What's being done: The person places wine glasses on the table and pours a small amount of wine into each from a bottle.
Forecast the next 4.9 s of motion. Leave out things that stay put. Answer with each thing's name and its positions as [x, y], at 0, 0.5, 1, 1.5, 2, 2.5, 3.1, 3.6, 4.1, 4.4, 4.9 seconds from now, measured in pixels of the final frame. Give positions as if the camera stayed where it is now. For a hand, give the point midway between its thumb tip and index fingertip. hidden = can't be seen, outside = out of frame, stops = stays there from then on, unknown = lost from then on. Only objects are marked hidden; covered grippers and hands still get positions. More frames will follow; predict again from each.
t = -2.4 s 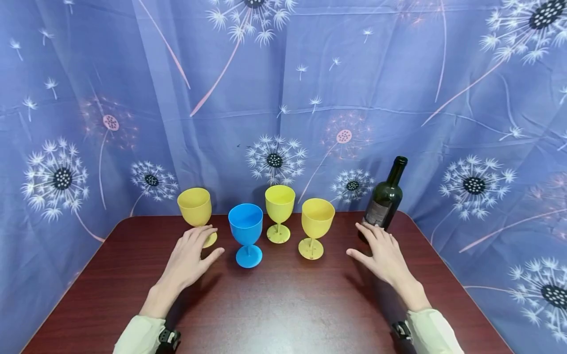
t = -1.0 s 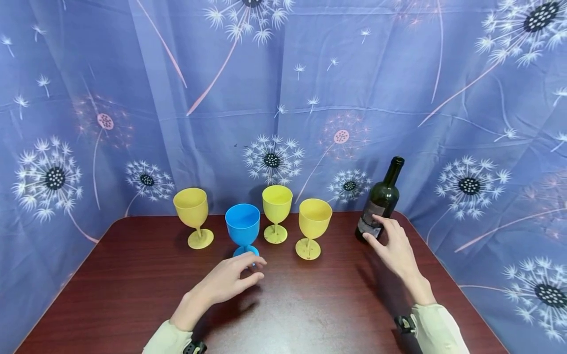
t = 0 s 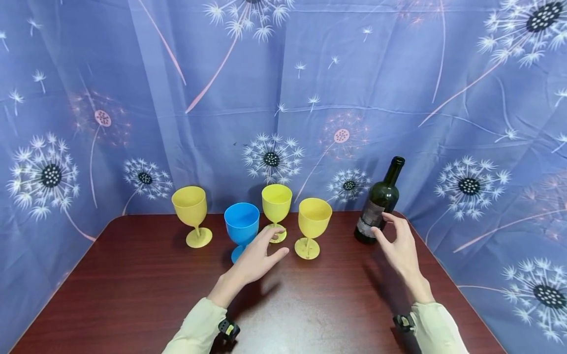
left hand: [290, 241] [300, 231] [305, 225] [309, 221] [310, 219] [313, 218] stops
right hand: [382, 222] [392, 215] [393, 212] [393, 210] [392, 209] [392, 208] [387, 206] [385, 205] stops

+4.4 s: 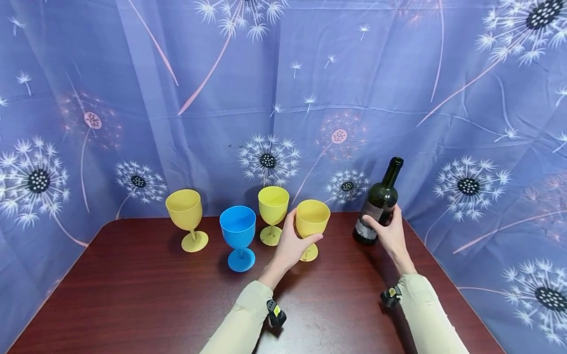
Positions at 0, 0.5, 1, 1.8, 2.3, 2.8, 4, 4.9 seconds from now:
dark green wine bottle: [379, 202] [380, 201] [380, 201] [380, 202] [379, 205] [383, 205] [374, 201] [366, 204]

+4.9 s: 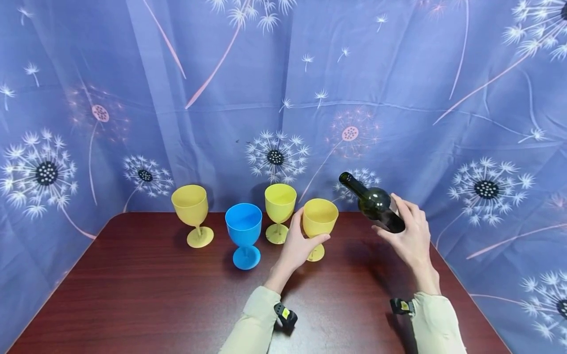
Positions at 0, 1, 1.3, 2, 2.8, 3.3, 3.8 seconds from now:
dark green wine bottle: [377, 205] [380, 211] [381, 211] [387, 210] [391, 210] stops
right hand: [386, 212] [389, 215] [389, 215] [393, 212] [397, 212] [398, 211] [402, 210]

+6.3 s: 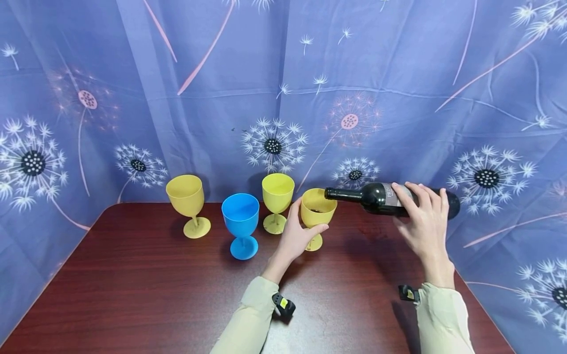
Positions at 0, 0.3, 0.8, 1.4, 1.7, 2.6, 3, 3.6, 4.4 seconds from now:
dark green wine bottle: [392, 199] [388, 199] [383, 200] [377, 200] [377, 194] [365, 188] [359, 183] [350, 178] [343, 177]
left hand: [318, 209] [317, 209] [312, 202] [310, 199] [307, 197] [284, 184] [276, 179] [276, 179] [279, 183]
right hand: [398, 201] [394, 201] [388, 202] [385, 203] [385, 200] [375, 193] [369, 188] [360, 182] [352, 181]

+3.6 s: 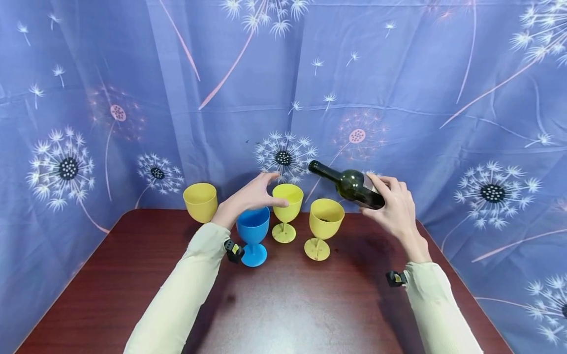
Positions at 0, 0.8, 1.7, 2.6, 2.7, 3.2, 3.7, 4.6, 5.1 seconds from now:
dark green wine bottle: [357, 188] [350, 187] [346, 187] stops
right hand: [367, 192] [359, 191] [355, 190] [351, 187] stops

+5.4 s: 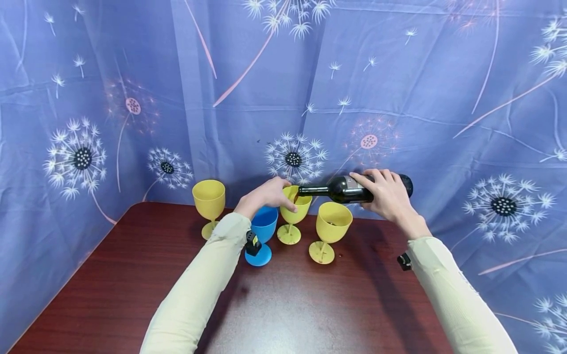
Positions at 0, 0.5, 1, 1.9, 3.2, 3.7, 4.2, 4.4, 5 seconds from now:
dark green wine bottle: [354, 189] [353, 193] [352, 196] [356, 199] [358, 200] [362, 199] [364, 200] stops
left hand: [297, 196] [297, 196] [297, 196] [297, 196] [297, 196] [294, 183] [276, 181] [271, 181] [257, 188]
right hand: [359, 191] [358, 194] [358, 197] [362, 200] [366, 206] [370, 206] [373, 207] stops

